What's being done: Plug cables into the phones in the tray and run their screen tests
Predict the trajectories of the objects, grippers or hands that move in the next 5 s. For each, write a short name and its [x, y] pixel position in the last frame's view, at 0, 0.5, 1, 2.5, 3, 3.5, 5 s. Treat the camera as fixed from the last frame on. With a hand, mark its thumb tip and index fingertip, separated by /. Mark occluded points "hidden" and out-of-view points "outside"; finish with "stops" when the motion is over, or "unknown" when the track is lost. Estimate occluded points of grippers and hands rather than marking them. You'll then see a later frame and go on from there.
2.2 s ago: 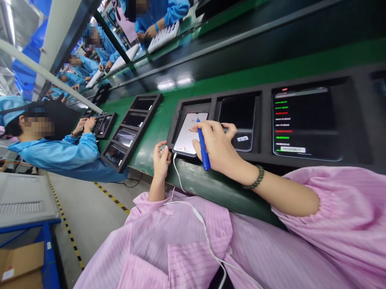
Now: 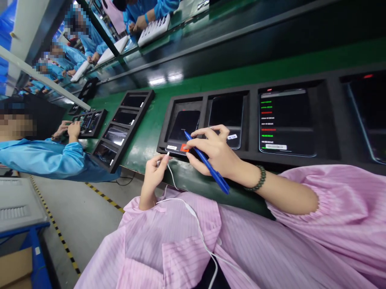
blue pen: [206, 163] [192, 155] [242, 167] hidden hidden hidden [204, 148]
white earphone cable: [188, 208] [194, 212] [190, 211] [193, 212] [211, 220] [222, 210] [211, 204]
black foam phone tray: [253, 124] [253, 124] [275, 123] hidden hidden hidden hidden
black smartphone: hidden hidden hidden [211, 129] [211, 129] [211, 129] [220, 123]
left hand: [169, 156]/[169, 160] [176, 158]/[169, 171] [156, 145]/[151, 154] [151, 143]/[147, 152] [155, 142]/[153, 149] [167, 133]/[171, 142] [189, 134]/[174, 133]
right hand: [188, 152]/[186, 150] [180, 146]/[179, 140] [213, 160]/[222, 151] unknown

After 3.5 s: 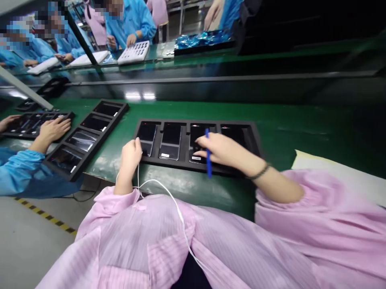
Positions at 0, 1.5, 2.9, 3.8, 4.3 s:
blue pen: hidden [165, 155] [250, 147] [217, 147] [142, 182]
white earphone cable: [176, 206] [169, 203] [177, 199] [163, 198] [155, 203]
black smartphone: [199, 143] [199, 143] [199, 143] [207, 148] [208, 147]
black smartphone: [235, 138] [235, 138] [237, 155] stops
left hand: [137, 141]/[140, 149] [155, 143]/[143, 142] [124, 151]/[128, 159] [115, 163]/[125, 162] [132, 163]/[139, 153]

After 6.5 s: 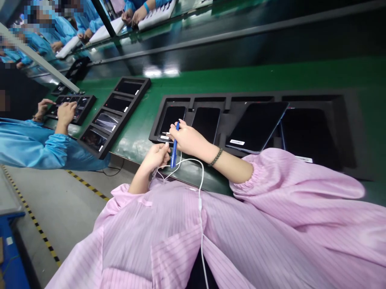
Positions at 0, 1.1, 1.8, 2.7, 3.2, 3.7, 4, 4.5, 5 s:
blue pen: [175, 145] [263, 136] [236, 149] [359, 166] [326, 141] [272, 145] [270, 147] [275, 148] [223, 163]
white earphone cable: [200, 193] [238, 209] [235, 210] [245, 211] [264, 224] [257, 216] [255, 215] [252, 217] [234, 207]
black smartphone: [256, 127] [246, 122] [249, 131] stops
white charging cable: [166, 150] [170, 159] stops
white charging cable: hidden hidden hidden hidden [248, 179] [251, 172] [251, 173] [249, 178] [235, 174]
left hand: [174, 139]/[169, 152] [187, 170]/[185, 180] [200, 148]/[198, 160] [220, 186]/[217, 181] [256, 171]/[249, 176] [256, 165]/[257, 173] [257, 164]/[256, 171] [260, 163]/[267, 173] [166, 132]/[162, 122]
right hand: [167, 136]/[168, 135] [254, 109]/[260, 126] [222, 134]/[219, 135] [314, 124]/[295, 139] [303, 118]/[305, 131] [255, 131]/[253, 132] [256, 132]/[254, 132] [258, 132]/[252, 132] [209, 144]/[204, 142]

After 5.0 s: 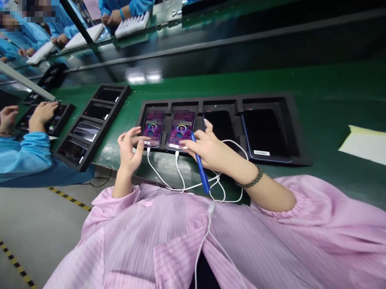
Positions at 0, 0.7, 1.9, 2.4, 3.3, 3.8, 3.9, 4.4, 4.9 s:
blue pen: [200, 164] [201, 159] [242, 141] [248, 133] [237, 133] [231, 132] [232, 133] [278, 123] [283, 125]
white earphone cable: [212, 205] [198, 188] [199, 190] [201, 192] [202, 193] [201, 193] [201, 193] [206, 199] [210, 204]
left hand: [144, 139]/[141, 129] [133, 137]/[133, 124] [138, 130]/[141, 117] [149, 119]/[146, 110] unknown
right hand: [185, 147]/[183, 145] [188, 142]/[186, 142] [228, 121]/[227, 128] [240, 115]/[237, 125] [234, 121]/[233, 130] [232, 121]/[231, 129] [231, 121]/[230, 130] [283, 112]/[274, 124] [290, 117]/[279, 128]

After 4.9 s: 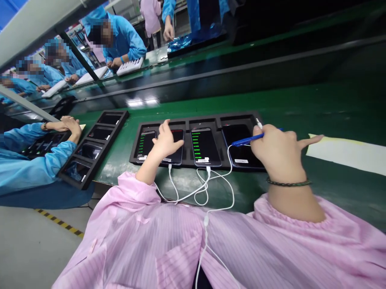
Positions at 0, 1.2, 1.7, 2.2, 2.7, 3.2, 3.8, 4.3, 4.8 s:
blue pen: [255, 138] outside [344, 168] [304, 169] [293, 166] [279, 158] [265, 150] [272, 151] [276, 151]
white earphone cable: [207, 217] [217, 214] [257, 214] [259, 217] [250, 214] [251, 214] [253, 213] [249, 216] [247, 216]
left hand: [179, 142]/[169, 120] [183, 143]/[174, 123] [183, 143]/[173, 122] [168, 133]/[160, 118] [170, 151]/[171, 144] [154, 147]/[151, 133] [116, 139]/[123, 135] [130, 141]/[130, 138] [142, 151]/[136, 137]
right hand: [257, 132]/[252, 141] outside/[359, 133] outside [274, 145]/[279, 156] [264, 144]/[259, 153] unknown

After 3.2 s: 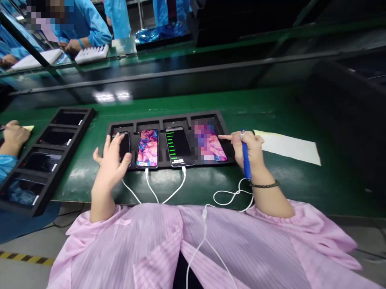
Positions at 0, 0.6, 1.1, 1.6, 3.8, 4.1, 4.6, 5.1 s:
blue pen: [237, 153] [227, 146] [231, 146] [234, 146] [233, 147] [235, 148] [208, 168] [211, 174]
white earphone cable: [220, 204] [221, 203] [217, 204] [216, 205] [213, 203] [215, 204] [208, 202] [208, 203]
left hand: [126, 151]/[123, 136] [76, 147]/[88, 138] [98, 146]/[98, 141] [115, 156]/[105, 139] [104, 145]/[92, 139] [121, 146]/[113, 135] [135, 145]/[133, 136] [148, 151]/[148, 146]

